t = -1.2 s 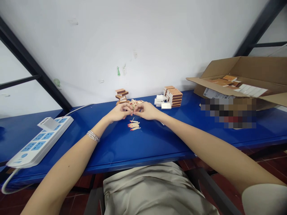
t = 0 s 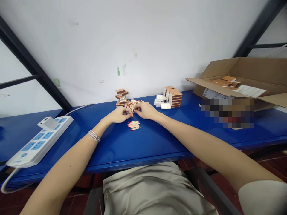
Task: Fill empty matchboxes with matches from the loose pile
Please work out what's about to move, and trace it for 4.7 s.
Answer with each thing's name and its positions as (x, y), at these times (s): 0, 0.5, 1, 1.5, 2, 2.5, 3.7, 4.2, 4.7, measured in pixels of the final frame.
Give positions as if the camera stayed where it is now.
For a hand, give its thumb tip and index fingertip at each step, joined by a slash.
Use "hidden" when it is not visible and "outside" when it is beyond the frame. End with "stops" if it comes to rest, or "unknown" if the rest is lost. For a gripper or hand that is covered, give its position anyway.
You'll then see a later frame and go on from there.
left hand: (132, 116)/(133, 118) (129, 112)/(129, 112) (133, 110)/(132, 111) (123, 110)/(122, 111) (121, 113)/(122, 114) (133, 110)/(131, 109) (128, 114)/(126, 116) (131, 115)/(130, 116) (131, 116)/(131, 117)
right hand: (136, 111)/(135, 112) (136, 110)/(135, 110) (133, 110)/(134, 109) (134, 118)/(133, 119) (135, 119)/(133, 120) (131, 112)/(132, 112) (135, 116)/(132, 115) (137, 110)/(137, 111) (139, 117)/(138, 117)

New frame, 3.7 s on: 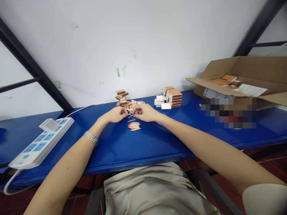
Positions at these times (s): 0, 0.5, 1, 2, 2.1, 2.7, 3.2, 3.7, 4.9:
left hand: (128, 115)/(127, 116) (132, 115)/(130, 116) (132, 117)/(131, 118) (130, 115)/(130, 116) (130, 114)/(130, 116) (123, 112)/(123, 112) (118, 112)/(117, 113) (131, 118)/(130, 120) (123, 113)/(123, 116)
right hand: (136, 117)/(133, 115) (138, 111)/(137, 112) (140, 118)/(138, 118) (136, 117)/(134, 117) (136, 116)/(134, 116) (136, 118)/(135, 119) (137, 115)/(137, 116) (138, 110)/(138, 111) (138, 110)/(138, 112)

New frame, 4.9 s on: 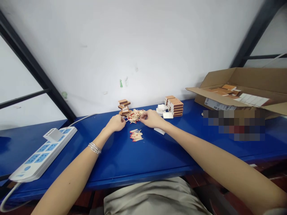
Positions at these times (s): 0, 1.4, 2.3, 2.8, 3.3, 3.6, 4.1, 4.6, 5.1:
left hand: (125, 122)/(125, 126) (132, 125)/(131, 127) (131, 125)/(128, 125) (133, 127)/(129, 125) (132, 126)/(130, 126) (131, 124)/(130, 126) (129, 121)/(129, 122) (135, 120)/(134, 121) (136, 120)/(134, 121)
right hand: (140, 120)/(140, 121) (139, 119)/(140, 122) (136, 125)/(135, 125) (136, 125)/(135, 125) (138, 122)/(138, 124) (139, 122)/(140, 123) (136, 123)/(136, 124) (135, 123)/(135, 122) (137, 119)/(137, 120)

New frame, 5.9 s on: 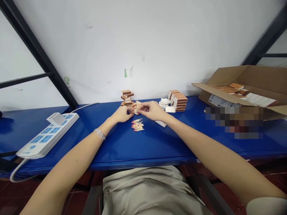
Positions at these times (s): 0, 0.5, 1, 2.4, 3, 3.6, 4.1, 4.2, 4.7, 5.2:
white matchbox tray: (161, 124) (161, 124) (162, 121) (153, 127) stops
small bunch of red-tipped matches: (138, 125) (138, 125) (139, 125) (139, 124) (138, 124) (138, 123) (138, 121) (138, 121) (138, 120) (138, 117)
left hand: (132, 115)/(134, 115) (134, 116)/(134, 116) (139, 132)/(136, 122) (139, 129)/(135, 122) (139, 128)/(134, 122) (139, 128)/(133, 122) (140, 125)/(134, 122) (140, 125)/(134, 122) (140, 123)/(134, 122) (141, 120)/(134, 121)
right hand: (140, 112)/(138, 112) (143, 112)/(142, 112) (158, 125)/(159, 117) (142, 121)/(140, 121) (139, 123)/(138, 119) (139, 128)/(133, 122) (139, 125)/(136, 122) (139, 125)/(136, 122) (139, 122)/(138, 121) (140, 120)/(138, 118)

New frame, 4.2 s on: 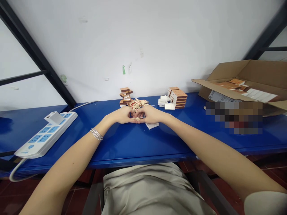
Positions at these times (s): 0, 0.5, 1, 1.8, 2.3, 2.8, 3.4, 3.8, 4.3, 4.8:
white matchbox tray: (152, 125) (152, 125) (152, 125) (152, 125) (150, 124) (146, 126) (145, 125) (144, 123) stops
small bunch of red-tipped matches: (137, 119) (137, 118) (137, 115) (148, 119) (147, 121) (146, 123) (146, 124) (144, 122) stops
left hand: (139, 122)/(133, 120) (139, 121)/(133, 120) (140, 118)/(133, 119) (153, 122)/(144, 124) (150, 124)/(144, 125) (145, 126)/(143, 126) (144, 126)/(144, 123) (140, 121)/(144, 119) (139, 127)/(135, 122) (140, 127)/(137, 124)
right hand: (138, 123)/(135, 120) (138, 120)/(137, 119) (139, 118)/(137, 116) (152, 125)/(150, 121) (157, 132)/(152, 122) (151, 133)/(149, 123) (150, 132)/(148, 123) (149, 131)/(148, 121) (147, 129)/(149, 123) (146, 130)/(143, 121)

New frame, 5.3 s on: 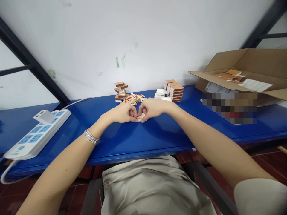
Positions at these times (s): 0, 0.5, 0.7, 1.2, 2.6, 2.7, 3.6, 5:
left hand: (138, 122)/(135, 119) (139, 124)/(135, 116) (139, 123)/(135, 117) (135, 121)/(133, 119) (138, 120)/(135, 115) (138, 121)/(135, 115) (133, 113)/(128, 113) (134, 115)/(131, 113)
right hand: (142, 125)/(141, 117) (141, 124)/(141, 118) (143, 122)/(141, 116) (147, 125)/(141, 112) (143, 124)/(139, 116) (142, 123)/(139, 116) (141, 118)/(140, 113) (135, 114)/(136, 113)

